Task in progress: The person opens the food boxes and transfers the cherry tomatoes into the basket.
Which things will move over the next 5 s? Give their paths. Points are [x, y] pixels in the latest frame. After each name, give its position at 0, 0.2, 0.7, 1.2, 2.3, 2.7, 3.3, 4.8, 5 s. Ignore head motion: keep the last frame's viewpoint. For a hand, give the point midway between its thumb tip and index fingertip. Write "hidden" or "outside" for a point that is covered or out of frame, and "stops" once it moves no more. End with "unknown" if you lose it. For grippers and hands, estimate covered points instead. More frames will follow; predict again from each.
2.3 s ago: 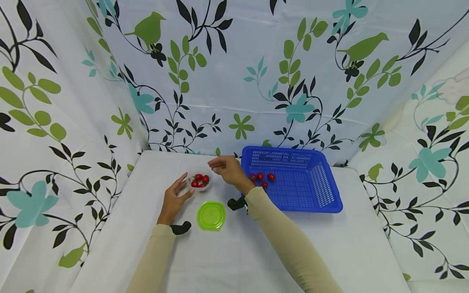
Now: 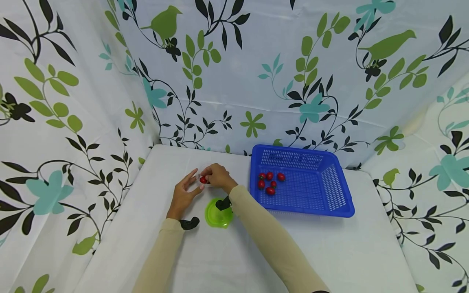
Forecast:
red cherry tomato: [203, 179] [203, 179] [203, 178] [202, 178] [212, 166] [218, 162] [239, 159] [278, 164] [280, 164]
right hand: [201, 176] [200, 177] [198, 179] [198, 178] [209, 164] [217, 159] [237, 157] [276, 161] [279, 162]

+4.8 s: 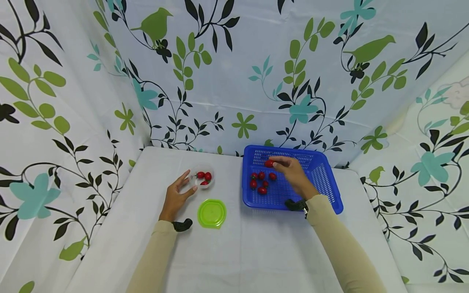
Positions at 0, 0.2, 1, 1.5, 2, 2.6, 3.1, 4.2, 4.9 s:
red cherry tomato: [269, 164] [271, 164] [281, 171] [283, 173] [282, 177] stops
right hand: [268, 161] [270, 162] [278, 169] [281, 172] [280, 176] [281, 164] [251, 155] [203, 171] [197, 178]

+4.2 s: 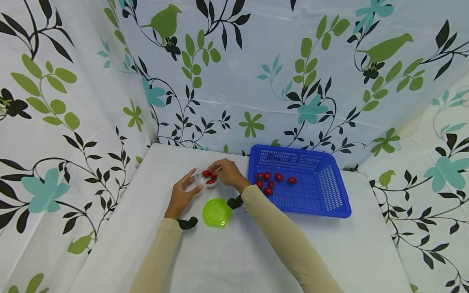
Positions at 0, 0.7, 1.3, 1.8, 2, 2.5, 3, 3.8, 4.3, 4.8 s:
red cherry tomato: [210, 181] [205, 181] [202, 179] [201, 176] [200, 176] [200, 175] [202, 173] [217, 164] [233, 160] [249, 161]
right hand: [209, 170] [203, 176] [200, 175] [200, 172] [198, 173] [196, 174] [199, 172] [214, 163] [230, 159] [246, 160]

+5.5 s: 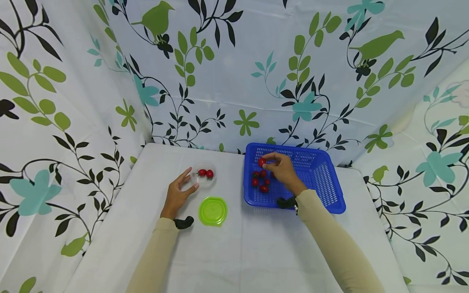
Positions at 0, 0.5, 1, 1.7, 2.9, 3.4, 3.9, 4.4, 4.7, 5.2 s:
red cherry tomato: [262, 163] [269, 169] [273, 173] [273, 179] stops
right hand: [259, 162] [266, 169] [269, 173] [270, 178] [248, 161] [223, 159] [204, 164] [199, 168] [197, 169] [197, 172]

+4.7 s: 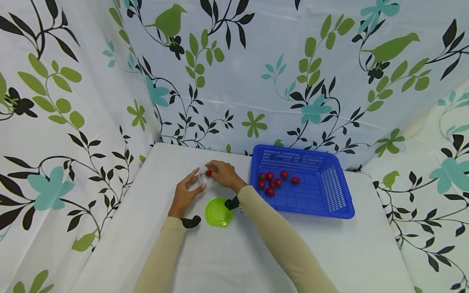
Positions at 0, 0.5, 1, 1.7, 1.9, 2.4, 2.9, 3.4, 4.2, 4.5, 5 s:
red cherry tomato: [209, 173] [207, 178] [205, 178] [204, 176] [204, 175] [209, 171] [217, 165] [229, 162] [246, 162] [251, 162] [261, 164]
right hand: [205, 170] [204, 172] [203, 176] [198, 175] [199, 175] [205, 170] [213, 165] [224, 161] [241, 161] [247, 162] [257, 163]

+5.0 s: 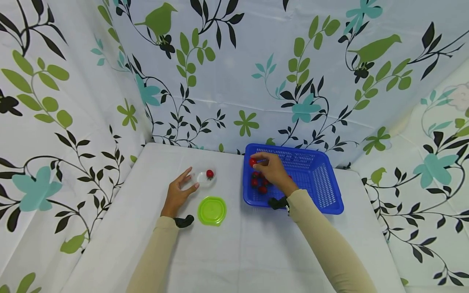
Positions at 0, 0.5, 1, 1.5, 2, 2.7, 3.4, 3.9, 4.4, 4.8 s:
red cherry tomato: [253, 162] [263, 163] [269, 168] [274, 171] [275, 176] [277, 179] [276, 180] [275, 181] [275, 181] hidden
right hand: [248, 162] [259, 163] [266, 167] [270, 171] [273, 176] [273, 178] [272, 179] [269, 170] [250, 161] [234, 161]

